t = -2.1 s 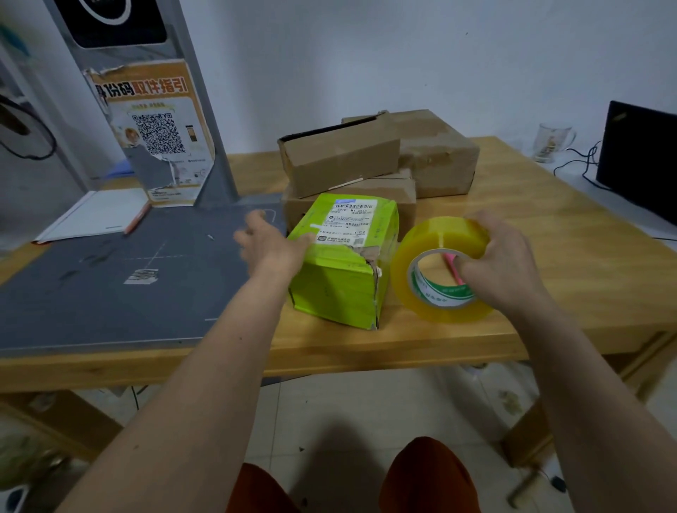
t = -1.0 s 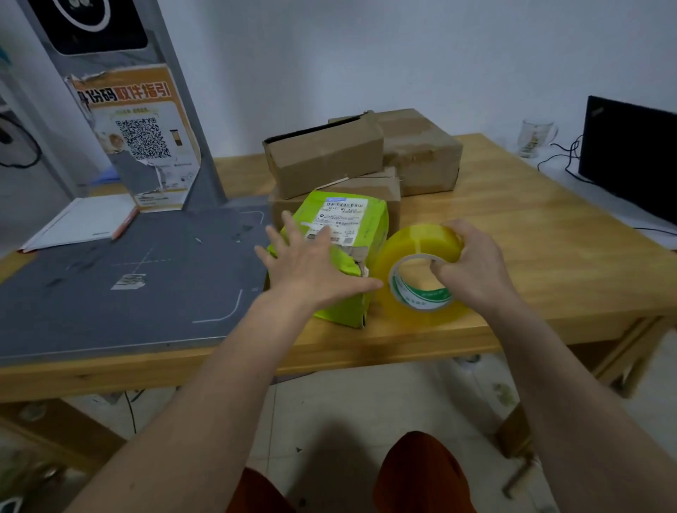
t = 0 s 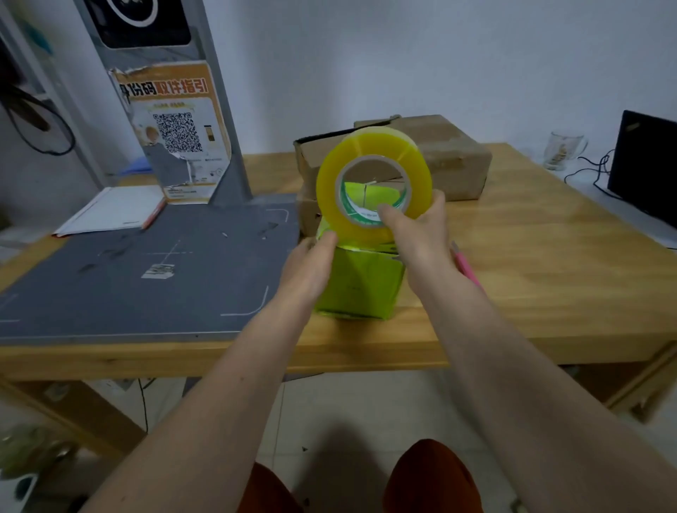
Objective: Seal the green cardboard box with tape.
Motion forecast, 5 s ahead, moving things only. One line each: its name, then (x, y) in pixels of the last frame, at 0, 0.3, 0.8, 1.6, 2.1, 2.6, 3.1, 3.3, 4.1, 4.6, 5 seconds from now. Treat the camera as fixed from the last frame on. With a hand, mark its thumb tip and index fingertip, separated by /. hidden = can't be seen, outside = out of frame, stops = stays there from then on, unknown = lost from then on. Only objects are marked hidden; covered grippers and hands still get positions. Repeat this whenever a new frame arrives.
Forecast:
green cardboard box: (360, 254) (354, 256) (356, 259) (361, 255) (360, 257) (360, 256) (359, 254) (359, 255) (375, 265) (362, 276) (367, 273)
roll of yellowish packing tape: (374, 187) (362, 188) (373, 187) (423, 181) (415, 182) (448, 200) (455, 227) (448, 240) (389, 195) (354, 216) (393, 207)
left hand: (337, 230)/(330, 230) (329, 240)/(335, 205) (329, 239)/(332, 228) (350, 239)/(330, 199) (411, 245)/(349, 191) (403, 270)/(343, 196) (403, 267)/(356, 204) (405, 267)/(375, 211) (385, 259)/(345, 210) (365, 273)/(336, 233) (361, 273)/(339, 235)
right hand: (377, 203)/(409, 190) (381, 199)/(397, 190) (373, 192)/(403, 189) (426, 193)/(436, 190) (413, 203)/(415, 205) (439, 219)/(440, 220) (447, 248)/(449, 245) (433, 264)/(433, 256) (403, 206)/(418, 189) (366, 222)/(382, 232) (411, 204)/(416, 211)

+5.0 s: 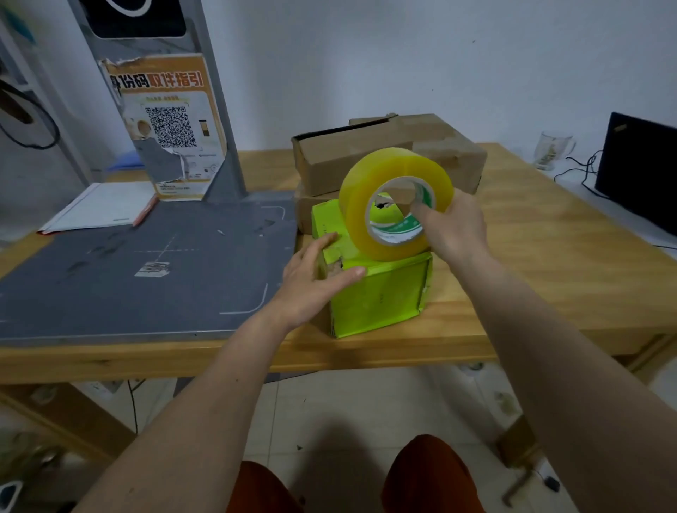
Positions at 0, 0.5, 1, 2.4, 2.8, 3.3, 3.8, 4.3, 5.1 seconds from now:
green cardboard box: (370, 270) (373, 268) (376, 267) (373, 260) (373, 260) (373, 248) (371, 263) (355, 265) (358, 264)
roll of yellowish packing tape: (396, 204) (403, 204) (388, 206) (472, 228) (471, 234) (438, 172) (354, 177) (374, 184) (400, 182)
left hand: (366, 270)/(342, 232) (356, 267)/(333, 240) (385, 273)/(352, 243) (399, 295)/(384, 227) (425, 284)/(392, 231) (392, 243)/(350, 202) (387, 232)/(357, 200) (360, 260)/(327, 229) (386, 265)/(335, 186)
right hand: (414, 201)/(418, 209) (422, 195)/(429, 201) (401, 213)/(409, 219) (477, 228)/(472, 242) (449, 248)/(452, 252) (434, 191)/(437, 186) (369, 187)/(377, 193) (394, 175)/(397, 182) (411, 174)/(413, 177)

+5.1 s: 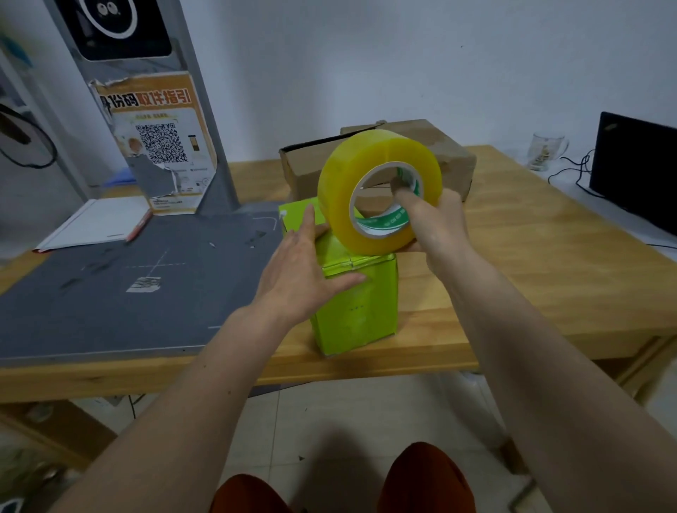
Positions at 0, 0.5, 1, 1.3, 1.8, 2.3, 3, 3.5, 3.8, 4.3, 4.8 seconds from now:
green cardboard box: (343, 275) (347, 271) (349, 275) (349, 275) (349, 282) (357, 308) (355, 315) (367, 311) stops
roll of yellowish packing tape: (380, 193) (438, 198) (437, 213) (441, 221) (430, 252) (450, 240) (440, 216) (407, 184) (410, 179) (411, 169) (389, 157)
pink utility knife: (471, 276) (471, 276) (471, 276) (471, 276) (471, 276) (471, 276) (457, 268) (498, 233) (483, 221) (453, 212) (473, 230)
left hand: (368, 275)/(317, 198) (369, 280)/(322, 210) (368, 190)/(372, 175) (389, 199)/(399, 195) (432, 218)/(409, 237) (456, 243)/(431, 259) (447, 229)/(429, 231) (426, 207)/(417, 202) (429, 194)/(412, 199) (431, 197)/(403, 191) (421, 185)/(389, 187)
right hand: (390, 184)/(391, 188) (448, 190)/(453, 189) (437, 213)/(449, 211) (443, 226)/(451, 223) (424, 254)/(432, 253) (448, 243)/(452, 234) (446, 269)/(456, 278) (491, 260)/(483, 255) (471, 241)/(452, 220) (449, 213)/(449, 211) (472, 232)/(474, 234)

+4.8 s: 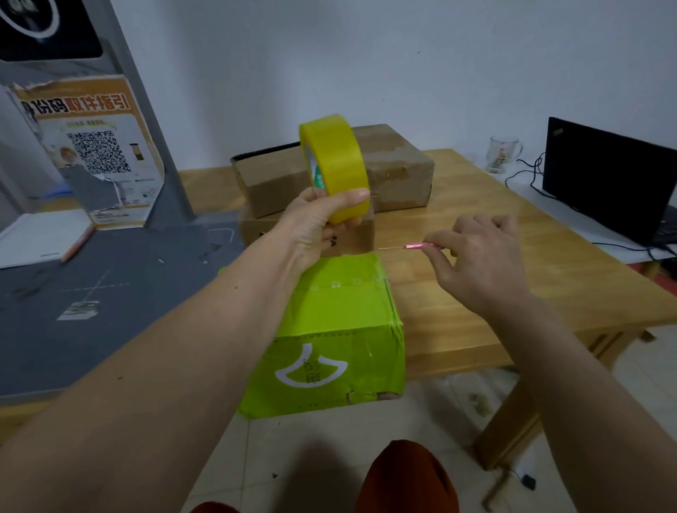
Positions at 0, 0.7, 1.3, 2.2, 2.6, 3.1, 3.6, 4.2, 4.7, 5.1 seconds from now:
green cardboard box: (322, 331) (322, 331) (319, 333) (314, 307) (318, 305) (318, 305) (313, 305) (324, 297) (329, 294) (337, 292)
roll of yellowish packing tape: (335, 168) (336, 168) (330, 160) (237, 198) (233, 203) (237, 203) (199, 222) (174, 207) (191, 228) (229, 233)
pink utility knife: (419, 245) (419, 311) stops
left hand: (370, 196)/(338, 199) (368, 195)/(337, 200) (359, 188)/(327, 190) (274, 236)/(250, 226) (266, 239)/(240, 235) (270, 243)/(248, 232) (241, 246)/(215, 249) (211, 223)/(192, 228) (228, 244)/(207, 252) (264, 257)/(245, 253)
right hand: (425, 242)/(427, 244) (395, 228)/(378, 225) (330, 350)/(312, 250) (337, 322)/(353, 294) (320, 266)/(349, 235) (343, 252)/(358, 268) (334, 337)/(372, 250) (221, 343)/(263, 280) (361, 323)/(338, 294) (309, 318)/(291, 289)

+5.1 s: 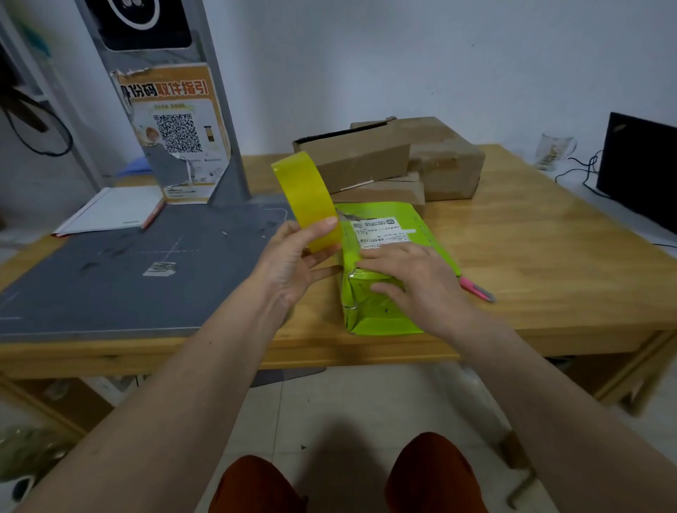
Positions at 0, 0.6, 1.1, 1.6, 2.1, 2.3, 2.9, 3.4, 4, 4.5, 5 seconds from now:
green cardboard box: (391, 267) (395, 267) (396, 260) (367, 265) (354, 258) (359, 254) (388, 270) (395, 266) (396, 273) stops
roll of yellowish packing tape: (307, 201) (309, 200) (311, 208) (322, 156) (267, 165) (257, 177) (299, 195) (303, 184) (444, 215) (448, 253) (429, 323)
left hand: (337, 224)/(317, 221) (340, 223)/(320, 215) (343, 229)/(326, 225) (358, 178)/(349, 168) (306, 184)/(294, 180) (293, 196)/(282, 192) (331, 219)/(317, 214) (341, 217)/(329, 200) (388, 277)/(384, 258) (383, 309)/(387, 290) (367, 280)/(367, 288)
right hand: (369, 284)/(354, 257) (374, 285)/(380, 272) (415, 271)/(421, 249) (431, 291)/(421, 284) (322, 275)/(365, 242) (363, 244)/(380, 226) (436, 247)/(451, 227) (358, 267)/(376, 233) (433, 243)/(444, 222) (446, 267)/(454, 241) (426, 365)/(468, 286)

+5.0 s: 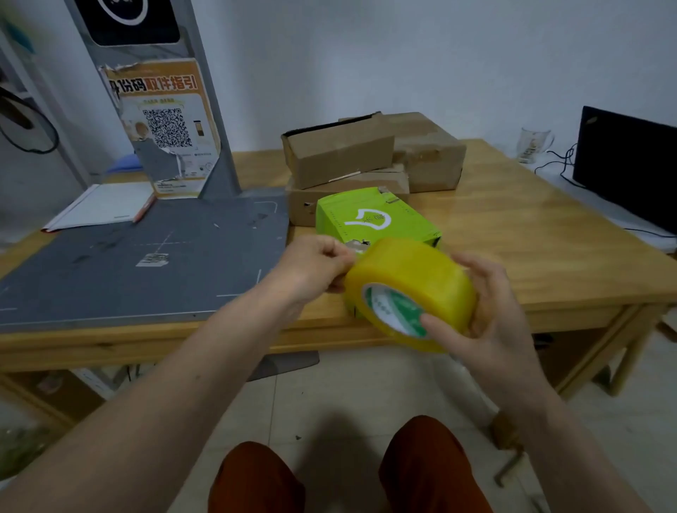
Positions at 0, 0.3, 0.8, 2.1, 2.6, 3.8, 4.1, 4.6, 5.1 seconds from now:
green cardboard box: (376, 238) (376, 238) (376, 238) (373, 229) (369, 233) (364, 199) (352, 200) (356, 172) (319, 187)
roll of yellowish packing tape: (410, 294) (404, 315) (408, 328) (401, 329) (411, 327) (435, 212) (426, 211) (415, 126) (361, 123)
left hand: (354, 259)/(354, 265) (383, 250)/(378, 256) (366, 217)/(362, 221) (328, 216)/(328, 191) (348, 296)/(388, 243) (383, 226)/(380, 197) (381, 224)/(371, 190) (369, 172)/(344, 151) (336, 167)/(312, 157)
right hand: (407, 329)/(444, 258) (391, 338)/(417, 280) (383, 319)/(404, 270) (369, 291)/(392, 271) (382, 294)/(387, 279) (411, 208)/(416, 177) (408, 206)/(412, 180) (386, 123)/(408, 48) (365, 141)/(377, 148)

